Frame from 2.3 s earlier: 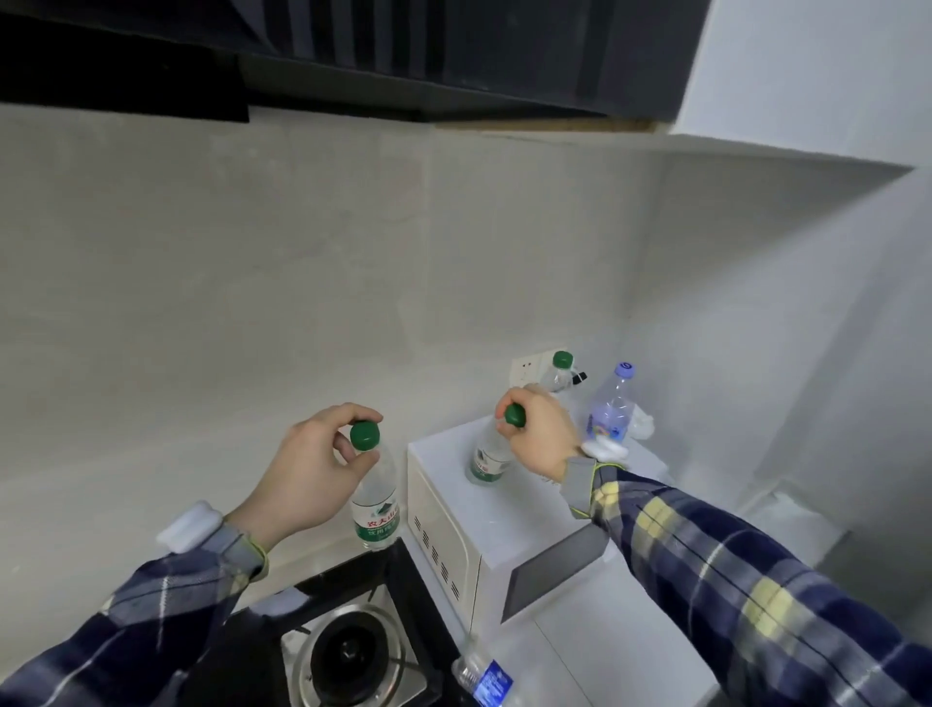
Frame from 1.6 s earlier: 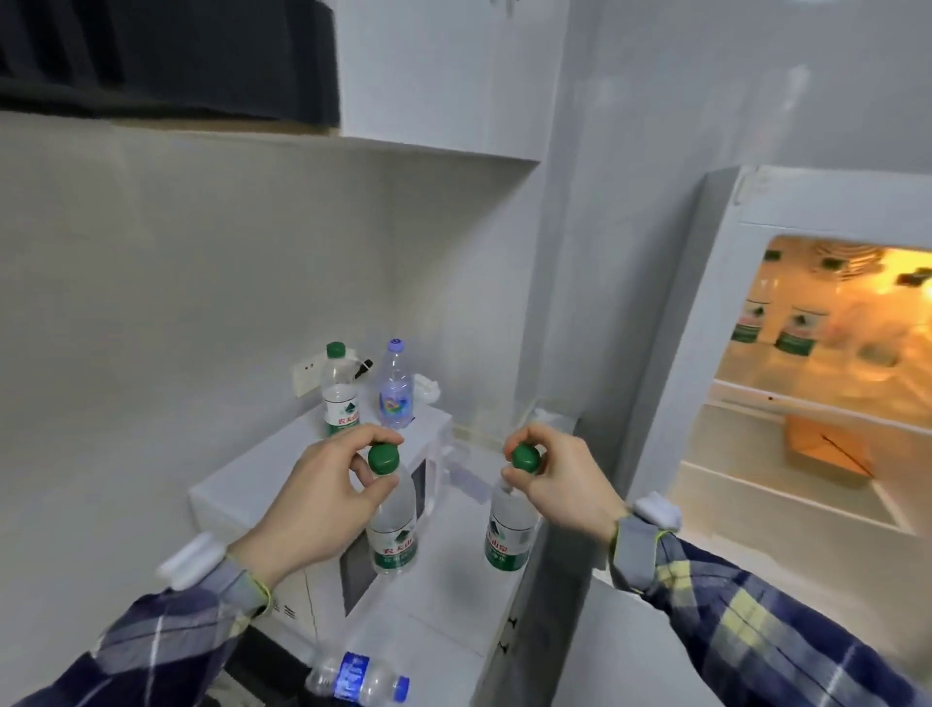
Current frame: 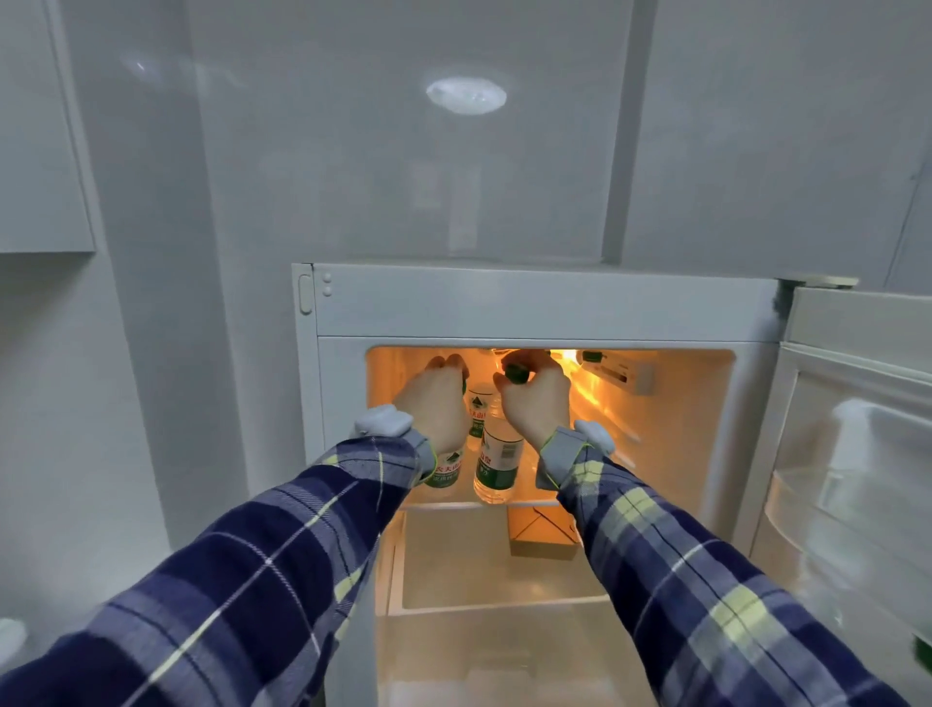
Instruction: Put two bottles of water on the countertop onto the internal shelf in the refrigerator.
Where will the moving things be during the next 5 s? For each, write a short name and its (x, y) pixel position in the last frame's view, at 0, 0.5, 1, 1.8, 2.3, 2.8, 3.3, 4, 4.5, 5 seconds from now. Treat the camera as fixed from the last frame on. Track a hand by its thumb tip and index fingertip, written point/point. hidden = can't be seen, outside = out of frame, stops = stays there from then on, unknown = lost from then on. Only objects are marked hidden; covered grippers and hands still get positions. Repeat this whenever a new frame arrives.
green-capped water bottle: (446, 442) (452, 430) (443, 429) (448, 414) (451, 411) (449, 419) (451, 420) (449, 412) stops
green-capped water bottle: (501, 445) (492, 430) (489, 423) (490, 419) stops
left hand: (450, 400)/(462, 373) (454, 397)/(438, 391) (441, 396)/(439, 353) (464, 431)/(420, 411) (465, 430)/(424, 407) (457, 466)/(430, 447) (446, 474)/(430, 457) (448, 484)/(428, 458) (448, 594)/(451, 541) outside
right hand: (499, 377)/(503, 363) (487, 362)/(497, 361) (480, 388)/(502, 353) (478, 459)/(499, 445) (480, 456)/(496, 450) (488, 465)/(501, 453) (487, 464)/(502, 448) (487, 477)/(501, 461) (474, 544)/(481, 498) outside/(324, 701)

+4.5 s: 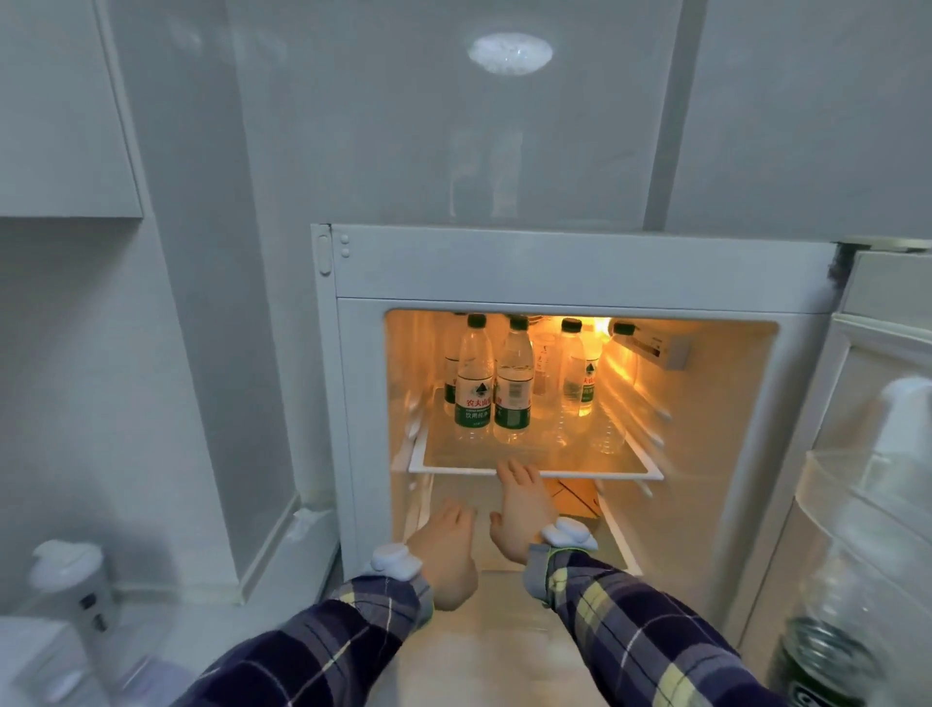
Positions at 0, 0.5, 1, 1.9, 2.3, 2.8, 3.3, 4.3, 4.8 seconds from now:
green-capped water bottle: hidden outside outside outside outside outside outside (458, 467) (457, 410)
purple-capped bottle with colorful label: hidden outside outside outside outside outside outside (530, 475) (536, 427)
left hand: (465, 551)/(470, 502) outside/(267, 692) outside outside outside outside outside/(61, 651) (456, 419)/(465, 382) (460, 360)/(472, 332)
right hand: (493, 507)/(502, 464) (346, 671)/(346, 635) outside outside outside outside (210, 675)/(194, 633) (548, 434)/(542, 401) (546, 380)/(543, 354)

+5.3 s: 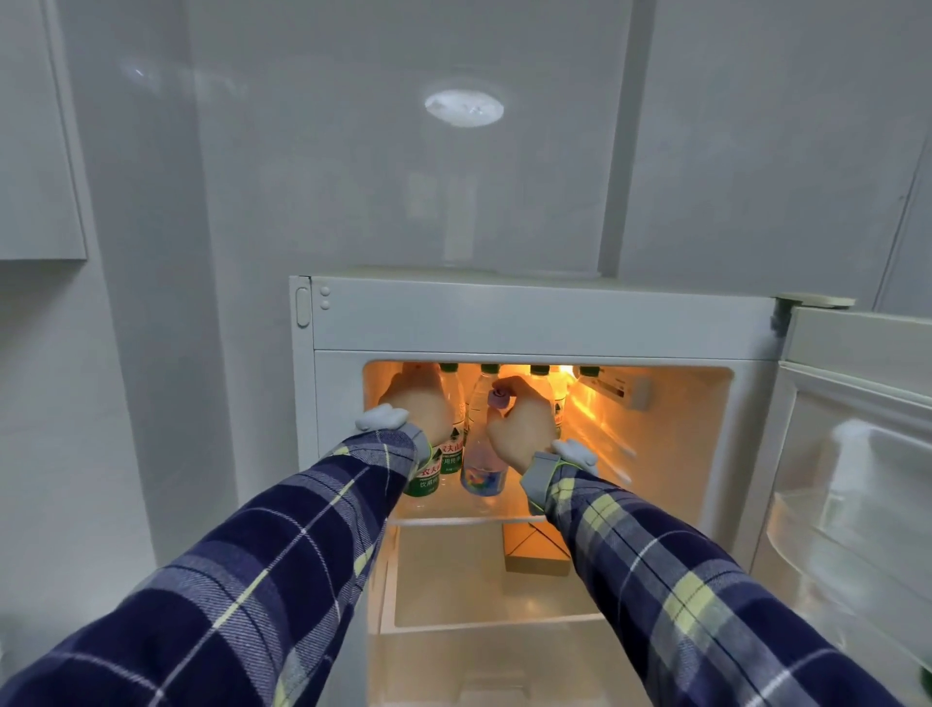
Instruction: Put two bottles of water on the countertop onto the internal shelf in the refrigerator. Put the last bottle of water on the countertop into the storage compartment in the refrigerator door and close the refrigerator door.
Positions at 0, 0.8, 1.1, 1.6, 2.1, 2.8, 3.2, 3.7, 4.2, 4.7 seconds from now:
left hand: (418, 396)/(403, 400) (429, 385)/(420, 367) (434, 389)/(422, 372) (445, 425)/(445, 383) (397, 603)/(422, 564) unknown
right hand: (498, 408)/(493, 388) (486, 413)/(489, 381) (484, 418)/(488, 382) (494, 437)/(488, 416) (475, 551)/(466, 522) outside unknown

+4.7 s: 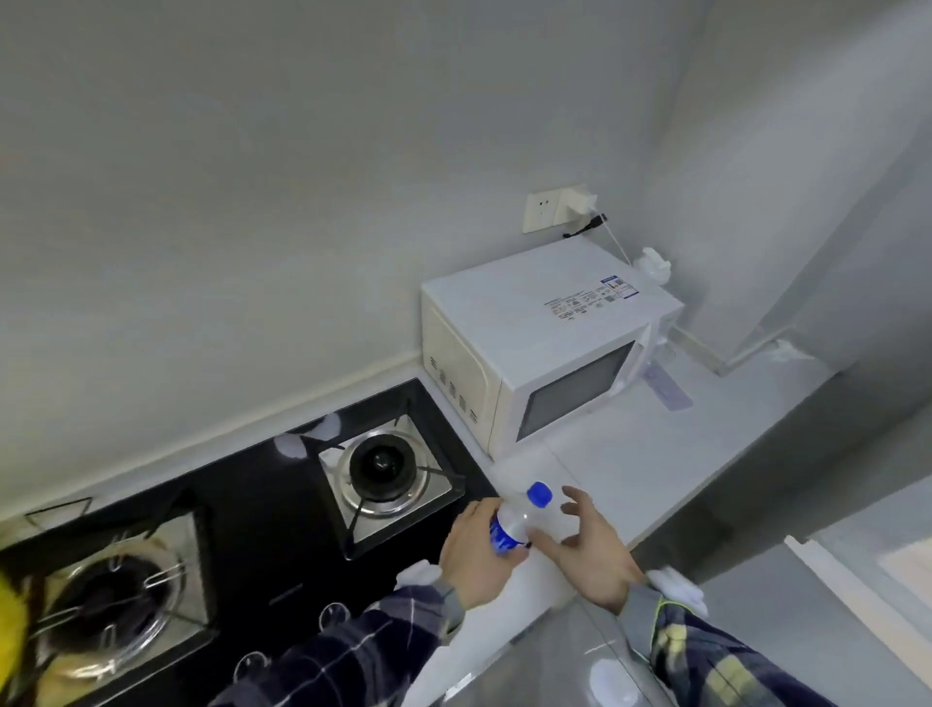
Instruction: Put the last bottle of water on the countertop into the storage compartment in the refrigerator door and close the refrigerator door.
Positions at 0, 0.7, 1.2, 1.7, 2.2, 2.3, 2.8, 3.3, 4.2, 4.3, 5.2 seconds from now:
small blue-capped bottle with blue label: (514, 522) (409, 569) (483, 572) (700, 591) outside outside outside outside hidden hidden hidden
left hand: (529, 550)/(510, 511) (306, 655)/(290, 605) (375, 633)/(371, 586) (635, 581)/(647, 530) outside outside outside outside unknown
right hand: (526, 526)/(557, 486) (413, 560)/(405, 539) (482, 574)/(474, 555) (695, 582)/(702, 558) outside outside outside outside unknown

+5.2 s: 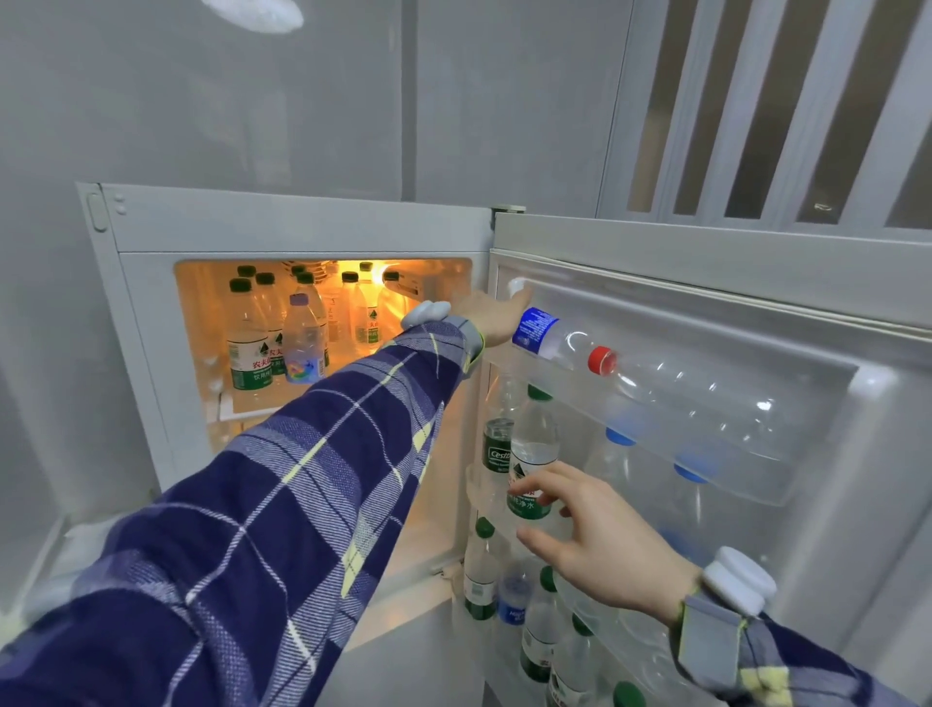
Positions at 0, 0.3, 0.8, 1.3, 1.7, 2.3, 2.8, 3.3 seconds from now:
small blue-capped bottle with blue label: (542, 334) (543, 350) (543, 350) (543, 350) (477, 361) hidden hidden hidden
white refrigerator door: (670, 488) (670, 488) (670, 488) (646, 498) (588, 487) (434, 476) (394, 456) (377, 424)
left hand: (528, 281)/(491, 313) (531, 281)/(492, 334) (631, 453)/(655, 402) (554, 459)/(586, 405) (404, 474)/(459, 395) (96, 480)/(146, 390) (36, 394)/(35, 344) (59, 355)/(41, 305)
right hand: (516, 525)/(507, 488) (532, 523)/(520, 488) (582, 585)/(567, 554) outside/(439, 656) outside outside (132, 586)/(105, 597) (240, 472)/(219, 455)

